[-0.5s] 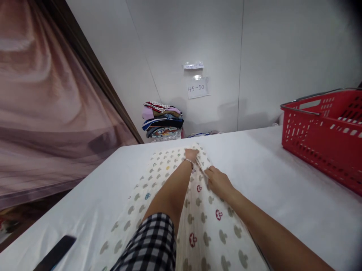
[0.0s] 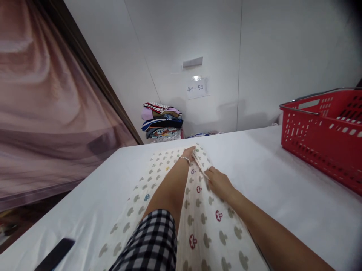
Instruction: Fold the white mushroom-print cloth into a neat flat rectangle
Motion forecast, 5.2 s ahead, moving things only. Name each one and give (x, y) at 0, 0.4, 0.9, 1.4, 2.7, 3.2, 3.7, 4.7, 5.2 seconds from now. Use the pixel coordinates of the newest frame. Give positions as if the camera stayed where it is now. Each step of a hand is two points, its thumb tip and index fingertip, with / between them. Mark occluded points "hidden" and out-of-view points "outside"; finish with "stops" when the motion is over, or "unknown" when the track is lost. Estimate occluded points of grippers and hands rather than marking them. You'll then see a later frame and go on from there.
white mushroom-print cloth: (171, 184) (172, 185) (172, 185) (172, 185) (174, 182) (177, 177) (177, 176) (180, 209) (174, 213)
left hand: (197, 147)/(196, 149) (196, 148)/(196, 149) (195, 145)/(195, 146) (195, 149)/(194, 144) (206, 138)/(203, 137) unknown
right hand: (211, 180)/(206, 179) (211, 181)/(206, 179) (213, 178)/(208, 175) (214, 177)/(208, 169) (223, 172)/(217, 165) (225, 173)/(222, 168) (225, 172)/(221, 161) unknown

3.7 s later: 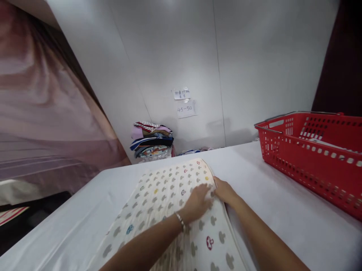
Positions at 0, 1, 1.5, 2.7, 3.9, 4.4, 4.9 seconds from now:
white mushroom-print cloth: (167, 199) (167, 240) (161, 245) (157, 240) (155, 239) (157, 231) (161, 225)
left hand: (211, 203)/(211, 189) outside outside outside outside outside outside

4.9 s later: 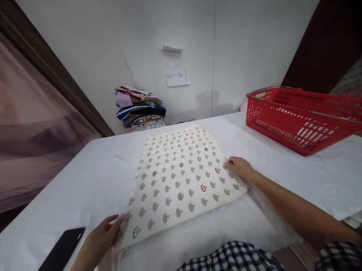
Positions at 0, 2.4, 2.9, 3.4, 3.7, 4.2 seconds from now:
left hand: (124, 213)/(122, 219) (143, 146)/(141, 147) (142, 143)/(141, 147) unknown
right hand: (227, 163)/(229, 166) (212, 143)/(216, 138) (199, 129)/(203, 126) stops

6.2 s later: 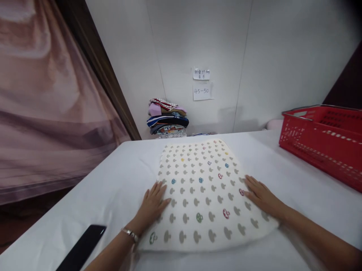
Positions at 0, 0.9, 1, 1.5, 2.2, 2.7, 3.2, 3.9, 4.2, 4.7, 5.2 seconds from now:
white mushroom-print cloth: (199, 180) (202, 183) (202, 183) (200, 183) (204, 183) (206, 182) (204, 183) (202, 182) stops
left hand: (167, 199)/(167, 186) (197, 254)/(201, 233) (224, 256)/(227, 233) (268, 217)/(268, 215) (267, 203)/(269, 209) (277, 215)/(277, 209) (279, 224)/(280, 215) (167, 243)/(179, 222) (132, 247)/(139, 231) (144, 241)/(144, 225) (131, 242)/(134, 226)
right hand: (244, 192)/(242, 180) (285, 226)/(271, 207) (283, 223)/(270, 204) (285, 219)/(278, 202) (278, 210)/(278, 219) (284, 211)/(283, 220) (280, 209)/(280, 221) (282, 216)/(275, 219) (281, 217)/(277, 220) (275, 214)/(272, 210) (279, 219)/(272, 209)

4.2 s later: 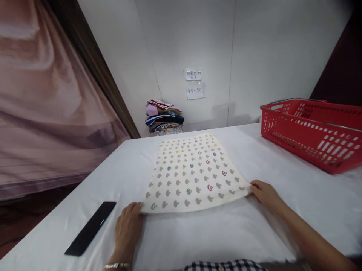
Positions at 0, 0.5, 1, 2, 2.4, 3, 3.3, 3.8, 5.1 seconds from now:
left hand: (137, 213)/(142, 205) (145, 209)/(146, 200) (135, 210)/(137, 201) (158, 189)/(155, 186) stops
right hand: (252, 187)/(249, 191) (247, 186)/(246, 184) (250, 189)/(247, 184) (231, 159)/(231, 162) (230, 160)/(229, 161) (230, 160)/(230, 160) (230, 160)/(229, 159) (231, 159)/(229, 159) (231, 159)/(232, 160)

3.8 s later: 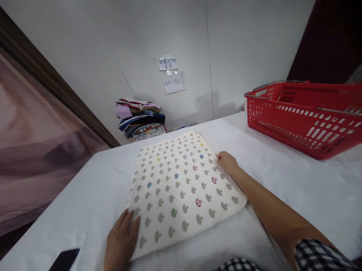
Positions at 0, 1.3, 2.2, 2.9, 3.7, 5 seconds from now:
left hand: (136, 219)/(133, 212) (138, 218)/(135, 211) (137, 218)/(135, 211) (138, 218)/(135, 210) (138, 217)/(135, 210) (125, 228)/(122, 229)
right hand: (221, 160)/(218, 160) (221, 160)/(221, 160) (227, 176)/(230, 177) (231, 174)/(231, 174) (231, 179)/(229, 174) (238, 189)/(242, 192)

